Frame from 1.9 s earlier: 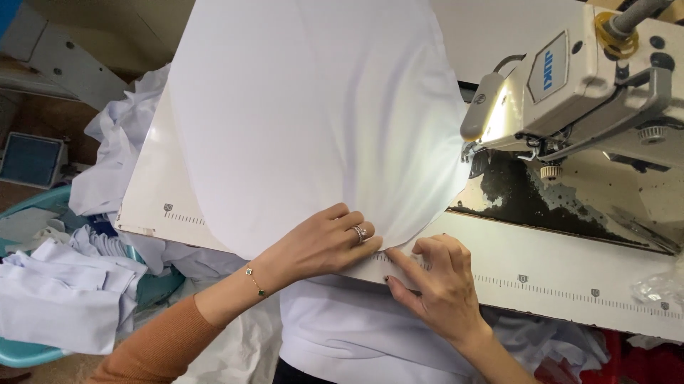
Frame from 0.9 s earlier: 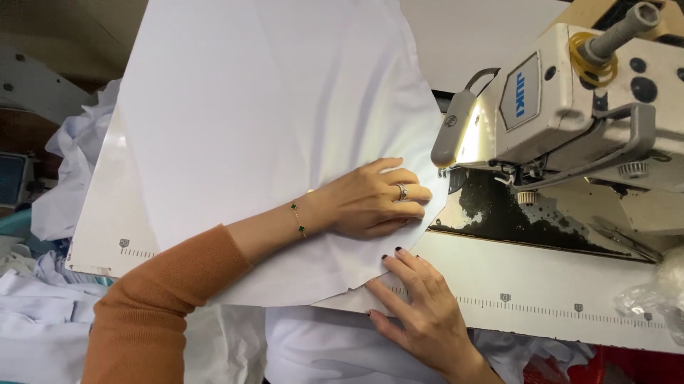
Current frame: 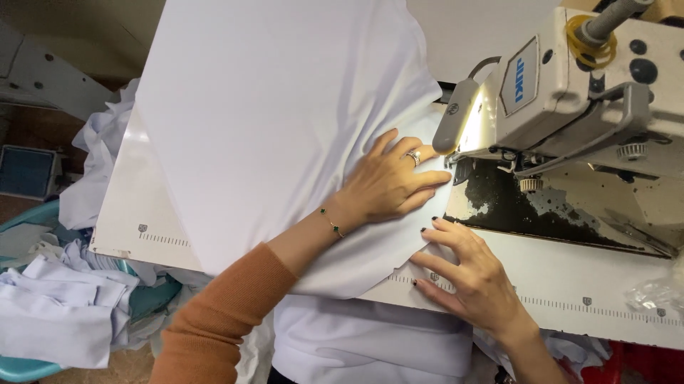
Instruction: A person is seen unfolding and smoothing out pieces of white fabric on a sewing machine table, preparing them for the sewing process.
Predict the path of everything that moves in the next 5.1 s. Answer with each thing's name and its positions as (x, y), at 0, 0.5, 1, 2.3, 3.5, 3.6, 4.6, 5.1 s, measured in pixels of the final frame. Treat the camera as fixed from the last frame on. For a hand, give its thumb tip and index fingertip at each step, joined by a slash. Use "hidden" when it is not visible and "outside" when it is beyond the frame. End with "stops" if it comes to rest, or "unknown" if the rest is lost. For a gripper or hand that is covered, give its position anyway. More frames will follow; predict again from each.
white fabric panel with rounded end: (273, 123) (273, 125) (275, 149) (273, 151) (277, 147) (276, 147) (258, 150) (261, 152)
left hand: (433, 188)/(441, 178) (442, 164)/(434, 152) (249, 149)/(209, 124) (415, 270)/(405, 270) (417, 265)/(411, 267) (420, 274)/(410, 271) (428, 210)/(430, 187) (440, 166)/(440, 146)
right hand: (416, 281)/(416, 259) (439, 256)/(437, 241) (439, 256)/(434, 230) (458, 239)/(450, 218) (437, 284)/(433, 269) (434, 284)/(431, 271) (431, 278)/(425, 252) (451, 234)/(444, 217)

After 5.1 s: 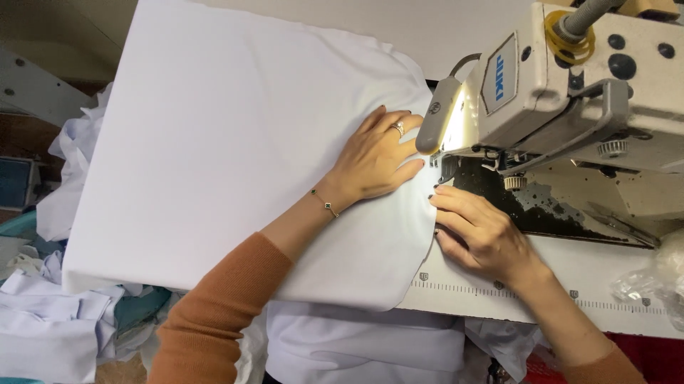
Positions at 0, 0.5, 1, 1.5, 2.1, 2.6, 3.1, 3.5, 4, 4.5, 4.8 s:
white fabric panel with rounded end: (240, 155) (241, 155) (247, 153) (254, 154) (251, 157) (249, 155) (249, 154) (247, 152) (243, 151) stops
left hand: (424, 163)/(423, 143) (420, 132)/(425, 120) (413, 259)/(405, 238) (413, 252)/(401, 252) (412, 255)/(402, 254) (418, 252)/(404, 245) (421, 246)/(421, 244) (421, 244)/(417, 232) (411, 213)/(419, 193) (420, 189)/(421, 161) (422, 171)/(420, 144)
right hand: (436, 231)/(429, 215) (441, 208)/(437, 193) (424, 261)/(429, 249) (424, 272)/(422, 255) (422, 277)/(423, 263) (423, 274)/(420, 256) (424, 273)/(426, 261) (418, 284)/(417, 266) (421, 274)/(415, 252) (427, 241)/(423, 226) (433, 222)/(427, 206)

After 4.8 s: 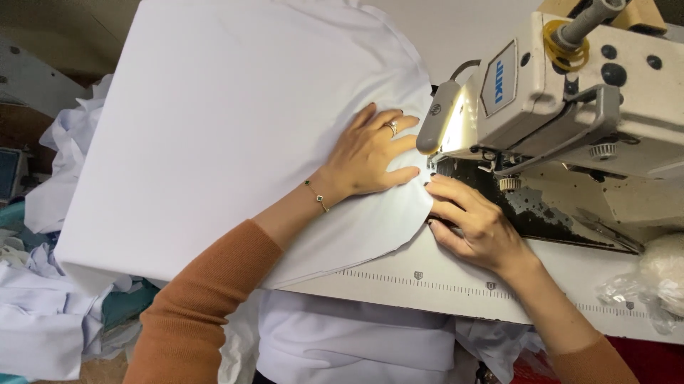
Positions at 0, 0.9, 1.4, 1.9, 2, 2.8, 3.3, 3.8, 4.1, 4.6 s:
white fabric panel with rounded end: (240, 147) (237, 143) (236, 150) (244, 145) (243, 144) (243, 169) (247, 160) (245, 170) (248, 186) (257, 187)
left hand: (418, 172)/(417, 146) (404, 216)/(409, 215) (408, 197)/(417, 187) (399, 209)/(411, 209) (399, 210)/(411, 209) (415, 186)/(427, 177) (404, 207)/(410, 205) (421, 189)/(422, 187) (408, 192)/(417, 181) (168, 151)/(153, 124)
right hand: (429, 221)/(423, 206) (410, 259)/(412, 240) (413, 242)/(415, 216) (397, 258)/(404, 225) (398, 255)/(404, 224) (412, 235)/(418, 203) (401, 260)/(404, 233) (422, 245)/(424, 220) (408, 270)/(409, 247) (338, 323)/(349, 317)

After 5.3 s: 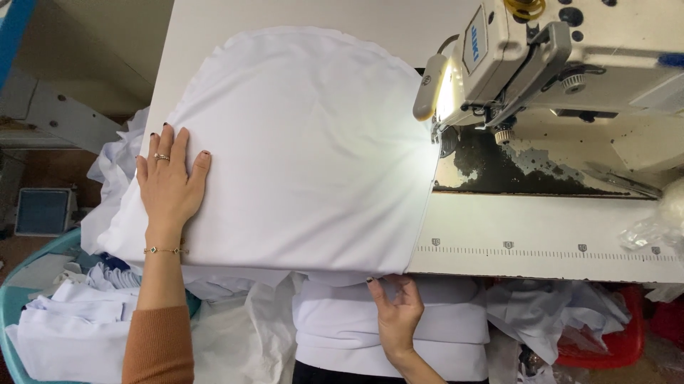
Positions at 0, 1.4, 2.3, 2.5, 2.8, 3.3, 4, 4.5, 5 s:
white fabric panel with rounded end: (289, 176) (305, 176) (304, 156) (304, 156) (296, 171) (300, 165) (293, 171) (305, 193) (313, 199)
left hand: (202, 154)/(185, 132) (413, 102)/(421, 102) (425, 25)/(416, 20) (347, 135)/(327, 83) (230, 187)/(207, 156) (388, 328)/(395, 333) (327, 296)/(349, 277) (425, 351)/(431, 346) (437, 363)/(443, 366)
right hand: (372, 282)/(385, 275) (426, 305)/(427, 304) (448, 223)/(425, 215) (429, 240)/(407, 223) (462, 315)/(439, 301) (453, 301)/(460, 281) (365, 278)/(374, 275) (439, 352)/(431, 346) (443, 358)/(439, 333)

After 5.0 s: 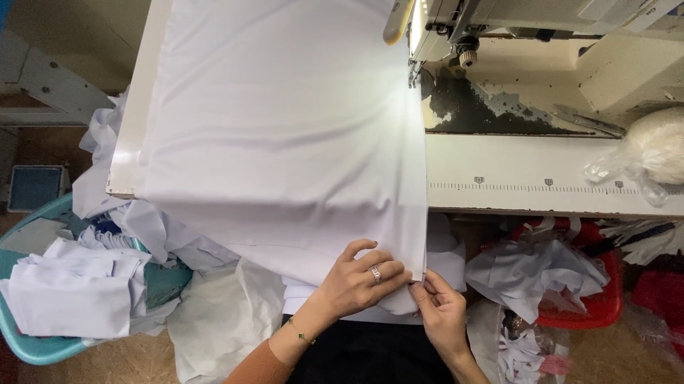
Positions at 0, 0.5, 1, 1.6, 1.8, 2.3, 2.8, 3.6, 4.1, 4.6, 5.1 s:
white fabric panel with rounded end: (289, 128) (290, 122) (271, 92) (275, 90) (273, 91) (273, 93) (278, 96) (289, 81) (285, 81) (276, 87) (278, 78)
left hand: (400, 269)/(406, 273) (288, 195)/(263, 162) (375, 207)/(376, 196) (390, 212)/(393, 213) (385, 215)/(378, 219) (368, 162)/(342, 127) (382, 205)/(401, 201) (408, 193)/(410, 200) (399, 219)/(400, 193) (344, 99)/(341, 84) (384, 47)/(394, 42)
right hand: (413, 284)/(412, 265) (466, 239)/(470, 225) (438, 135)/(430, 131) (433, 136)/(425, 131) (433, 136)/(424, 130) (413, 135)/(420, 102) (421, 130)/(420, 98) (426, 137)/(423, 115) (436, 185)/(424, 178) (425, 188)/(411, 184) (425, 156)/(412, 150)

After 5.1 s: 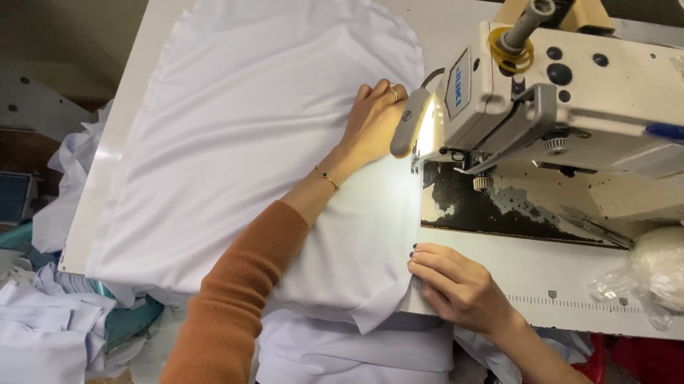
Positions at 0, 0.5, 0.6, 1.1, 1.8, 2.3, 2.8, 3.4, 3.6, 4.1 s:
white fabric panel with rounded end: (267, 160) (270, 125) (270, 123) (273, 131) (253, 146) (270, 136) (273, 134) (274, 134) (273, 135) (267, 148)
left hand: (387, 124)/(398, 121) (426, 70)/(415, 67) (415, 80)/(410, 53) (164, 217)/(141, 184) (282, 249)/(265, 230) (395, 292)/(393, 294) (405, 294)/(403, 293) (414, 295)/(407, 294) (413, 295)/(406, 295) (241, 239)/(228, 205)
right hand: (425, 276)/(411, 267) (426, 216)/(412, 206) (426, 215)/(411, 202) (359, 345)/(366, 305) (441, 345)/(438, 334) (445, 259)/(442, 256) (425, 215)/(423, 211) (421, 208)/(421, 197) (427, 206)/(425, 200) (421, 318)/(411, 309)

